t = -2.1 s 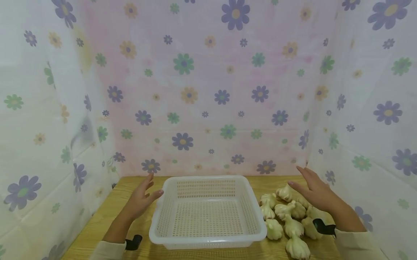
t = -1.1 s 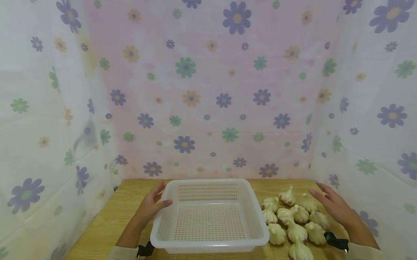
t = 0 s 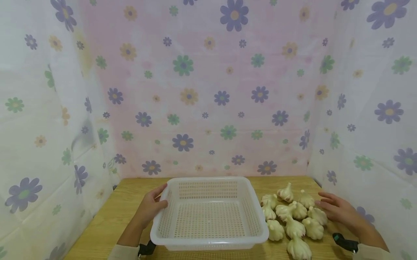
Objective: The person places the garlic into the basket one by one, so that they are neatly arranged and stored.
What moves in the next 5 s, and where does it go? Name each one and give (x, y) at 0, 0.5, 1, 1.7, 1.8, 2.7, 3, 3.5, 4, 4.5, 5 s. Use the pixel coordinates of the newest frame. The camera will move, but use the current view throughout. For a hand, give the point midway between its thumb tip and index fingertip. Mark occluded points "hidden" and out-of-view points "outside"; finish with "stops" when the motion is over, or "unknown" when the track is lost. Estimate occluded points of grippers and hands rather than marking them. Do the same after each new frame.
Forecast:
white garlic bulb: (317, 216) (317, 216) (317, 216) (317, 216) (317, 215) (318, 205) (314, 200) (306, 197) (288, 192) (269, 183) (247, 180)
right hand: (324, 199) (327, 212) unknown

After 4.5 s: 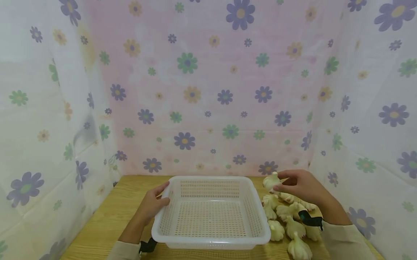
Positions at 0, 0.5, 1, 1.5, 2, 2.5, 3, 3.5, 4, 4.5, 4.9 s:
white garlic bulb: (272, 183) (250, 180) (231, 179) (215, 184) (203, 189) (198, 192) (191, 196) (186, 198) (182, 201) stops
right hand: (280, 182) (257, 179) (236, 178) (218, 185) (207, 188) (202, 191) (197, 195) (193, 198) (190, 199) (190, 197) (192, 194)

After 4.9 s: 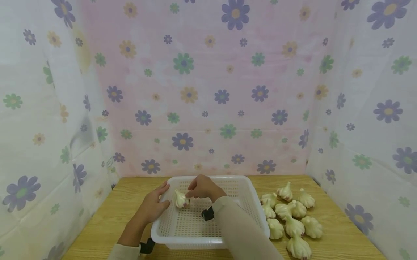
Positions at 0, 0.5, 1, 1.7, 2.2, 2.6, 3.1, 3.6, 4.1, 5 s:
right hand: (190, 195) (193, 188) (202, 180) (241, 177) (277, 179) (304, 179) (315, 187) (317, 194) (314, 197) (316, 201)

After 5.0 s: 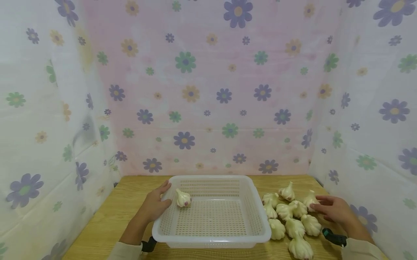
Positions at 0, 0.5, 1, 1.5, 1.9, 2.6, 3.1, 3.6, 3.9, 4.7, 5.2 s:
white garlic bulb: (310, 201) (312, 200) (311, 194) (309, 189) (308, 185) (292, 179) (276, 173) (263, 169) (257, 168) (234, 175) (224, 179)
right hand: (318, 201) (321, 200) (321, 195) (319, 189) (318, 186) (300, 179) (284, 174) (271, 170) (264, 169) (242, 175) (230, 180)

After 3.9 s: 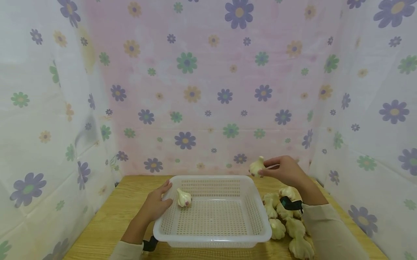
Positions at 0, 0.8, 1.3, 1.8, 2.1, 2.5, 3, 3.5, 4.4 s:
white garlic bulb: (257, 168) (235, 175) (225, 179) (217, 182) (213, 187) (210, 191) (203, 195) (198, 197) (198, 199)
right hand: (265, 169) (242, 175) (231, 180) (222, 184) (217, 187) (215, 192) (209, 195) (204, 197) (204, 198)

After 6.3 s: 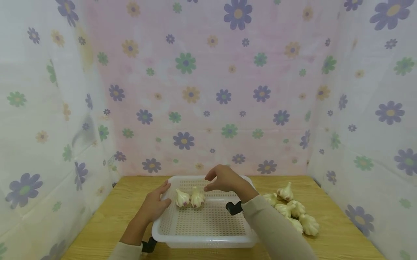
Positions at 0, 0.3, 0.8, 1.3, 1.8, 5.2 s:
right hand: (209, 186) (215, 184) (245, 183) (278, 184) (306, 190) (319, 215)

